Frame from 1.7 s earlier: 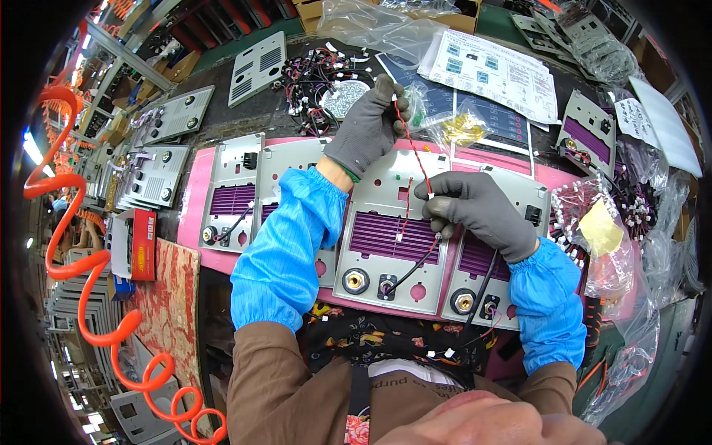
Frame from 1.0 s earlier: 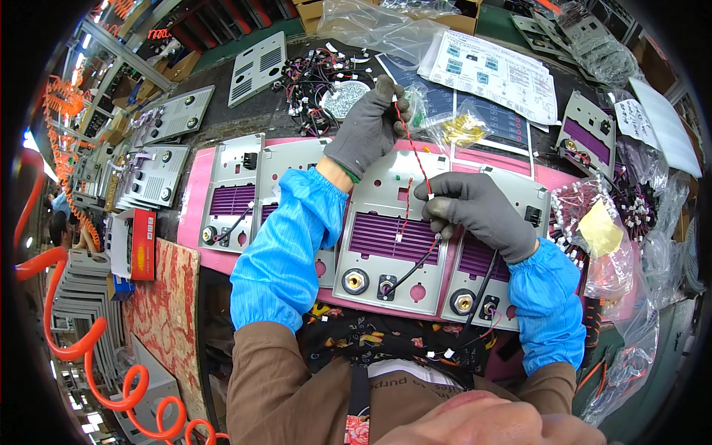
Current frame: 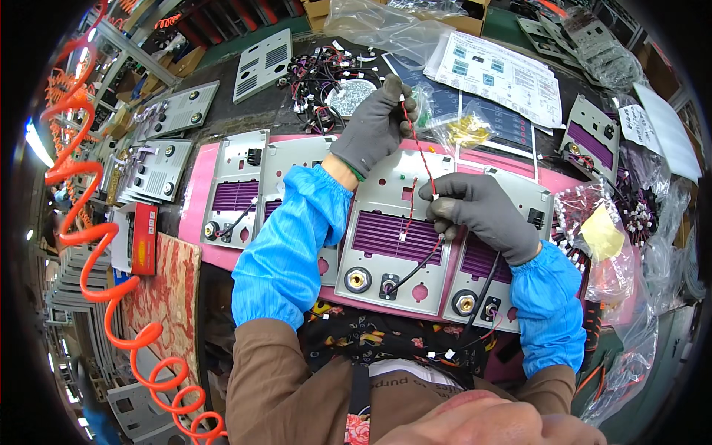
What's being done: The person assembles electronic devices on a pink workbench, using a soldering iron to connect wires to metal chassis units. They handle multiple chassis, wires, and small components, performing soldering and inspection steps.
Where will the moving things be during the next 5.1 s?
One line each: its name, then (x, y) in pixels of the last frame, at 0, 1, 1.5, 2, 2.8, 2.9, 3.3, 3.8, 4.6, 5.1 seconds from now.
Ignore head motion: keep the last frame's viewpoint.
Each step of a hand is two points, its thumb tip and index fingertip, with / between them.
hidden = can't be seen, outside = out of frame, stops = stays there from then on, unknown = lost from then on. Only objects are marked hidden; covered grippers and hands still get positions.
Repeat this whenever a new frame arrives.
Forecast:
red and black twisted wire with white connectors: (419, 148) (419, 147) (425, 143) (479, 125) (487, 147) (491, 147) (473, 147) (470, 169) (462, 177) (462, 180)
left hand: (389, 78)/(407, 92) (390, 79)/(408, 94) (389, 77)/(409, 91) (474, 146)/(482, 147) (472, 167)/(466, 167) (473, 167)/(467, 164) (453, 118)/(461, 119) (464, 145)/(466, 146) (458, 153)/(455, 157) (459, 153)/(456, 159)
right hand: (439, 205)/(426, 197) (437, 205)/(425, 197) (441, 199)/(428, 192) (464, 173)/(449, 166) (517, 133)/(508, 119) (522, 133)/(509, 118) (511, 138)/(492, 121) (488, 148)/(474, 154) (482, 153)/(472, 158) (480, 155)/(469, 164)

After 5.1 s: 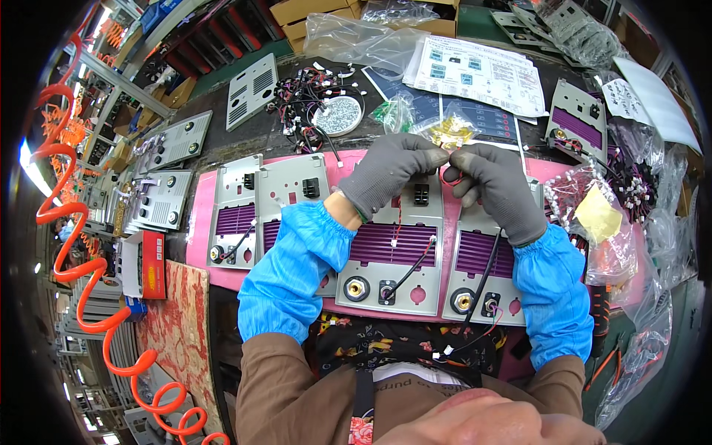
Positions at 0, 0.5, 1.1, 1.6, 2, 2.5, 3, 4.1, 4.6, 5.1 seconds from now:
red and black twisted wire with white connectors: (447, 181) (447, 184) (446, 187) (424, 139) (419, 141) (420, 143) (422, 145) (421, 140) (424, 146) (420, 160)
left hand: (441, 155)/(440, 161) (440, 159)/(440, 164) (440, 163)/(439, 169) (406, 108)/(412, 114) (394, 103)/(404, 106) (402, 108)/(409, 111) (403, 103)/(413, 112) (394, 98)/(405, 106) (399, 101)/(408, 107) (418, 116)/(419, 115)
right hand: (461, 155)/(452, 165) (459, 158)/(450, 169) (458, 160)/(447, 168) (468, 149)/(459, 151) (444, 182)/(435, 176) (446, 193)/(429, 180) (444, 193)/(431, 191) (446, 201)/(429, 178) (448, 183)/(433, 177) (428, 217)/(418, 202)

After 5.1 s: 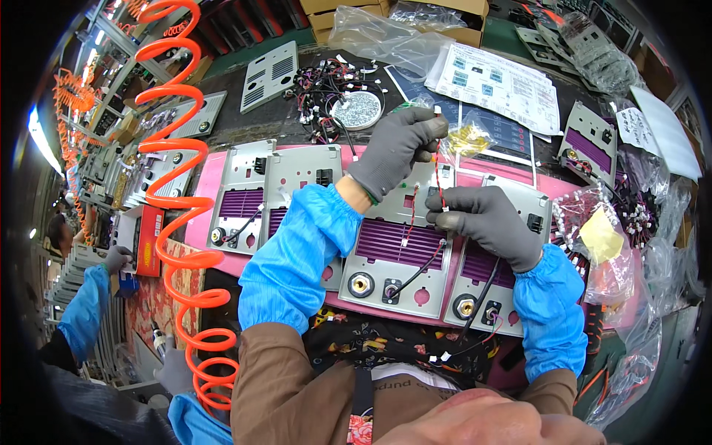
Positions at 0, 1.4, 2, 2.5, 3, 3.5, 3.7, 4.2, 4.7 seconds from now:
red and black twisted wire with white connectors: (437, 164) (421, 151) (425, 151) (423, 153) (419, 154) (425, 155) (426, 155) (443, 158) (510, 152)
left hand: (439, 120)/(439, 119) (377, 105)/(402, 101) (377, 102)/(400, 100) (380, 103)/(402, 111) (373, 108)/(405, 113) (392, 101)/(413, 111) (393, 100)/(413, 110) (445, 93)/(451, 104) (397, 167)/(403, 150)
right hand: (441, 221)/(430, 205) (453, 205)/(436, 202) (445, 210)/(433, 199) (443, 216)/(432, 204) (440, 221)/(430, 207) (441, 223)/(429, 206) (441, 223)/(430, 207) (453, 210)/(439, 212) (468, 182)/(455, 171)

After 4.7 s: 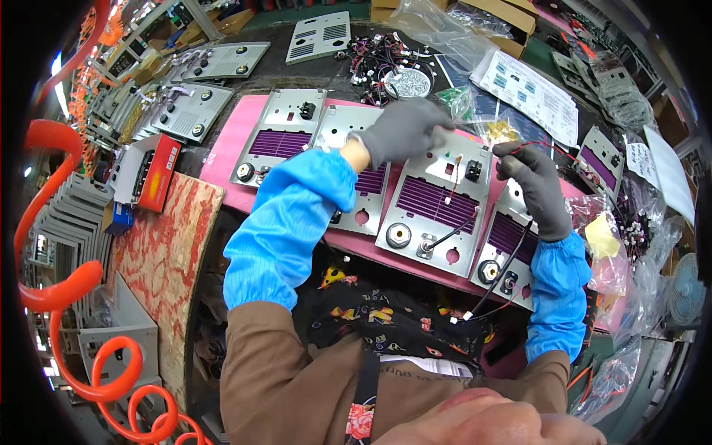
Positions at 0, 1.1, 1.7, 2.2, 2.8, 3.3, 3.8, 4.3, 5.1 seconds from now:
red and black twisted wire with white connectors: (545, 145) (492, 129) (491, 120) (492, 122) (491, 131) (483, 138) (484, 132) (471, 118) (484, 132)
left hand: (445, 138)/(451, 126) (447, 161)/(448, 150) (448, 155)/(451, 153) (452, 156)/(447, 151) (451, 155)/(447, 150) (446, 156)/(449, 139) (449, 158)/(447, 143) (454, 159)/(447, 148) (456, 160)/(449, 148)
right hand: (508, 161)/(497, 151) (466, 140)/(459, 135) (463, 137)/(459, 133) (461, 138)/(458, 134) (462, 145)/(459, 137) (454, 152)/(452, 141) (457, 148)/(457, 137) (461, 148)/(460, 136) (464, 151)/(459, 141)

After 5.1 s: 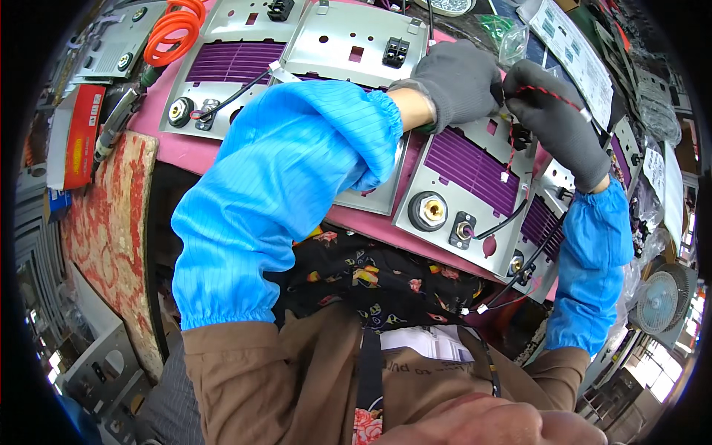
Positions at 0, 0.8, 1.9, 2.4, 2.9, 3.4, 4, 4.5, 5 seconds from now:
red and black twisted wire with white connectors: (543, 90) (534, 93) (502, 139) (500, 138) (496, 138) (482, 146) (477, 143) (479, 144) hidden
left hand: (493, 107)/(484, 89) (486, 100)/(485, 84) (491, 112)/(489, 100) (492, 112)/(487, 101) (500, 95)/(510, 88) (485, 94)/(483, 86) (475, 107)/(485, 87) (476, 123)/(488, 95) (488, 106)/(485, 87)
right hand: (514, 105)/(509, 90) (500, 109)/(501, 96) (515, 102)/(514, 103) (532, 115)/(523, 95) (516, 124)/(509, 105) (513, 118)/(507, 105) (502, 121)/(499, 104) (495, 131)/(496, 105) (506, 113)/(503, 85)

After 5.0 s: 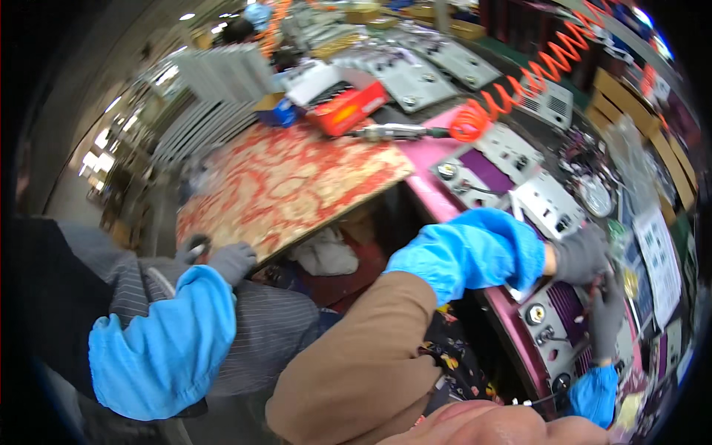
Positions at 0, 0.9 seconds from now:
left hand: (593, 282)/(596, 269) (607, 237)/(606, 222)
right hand: (601, 289)/(607, 271) (592, 392)/(602, 377)

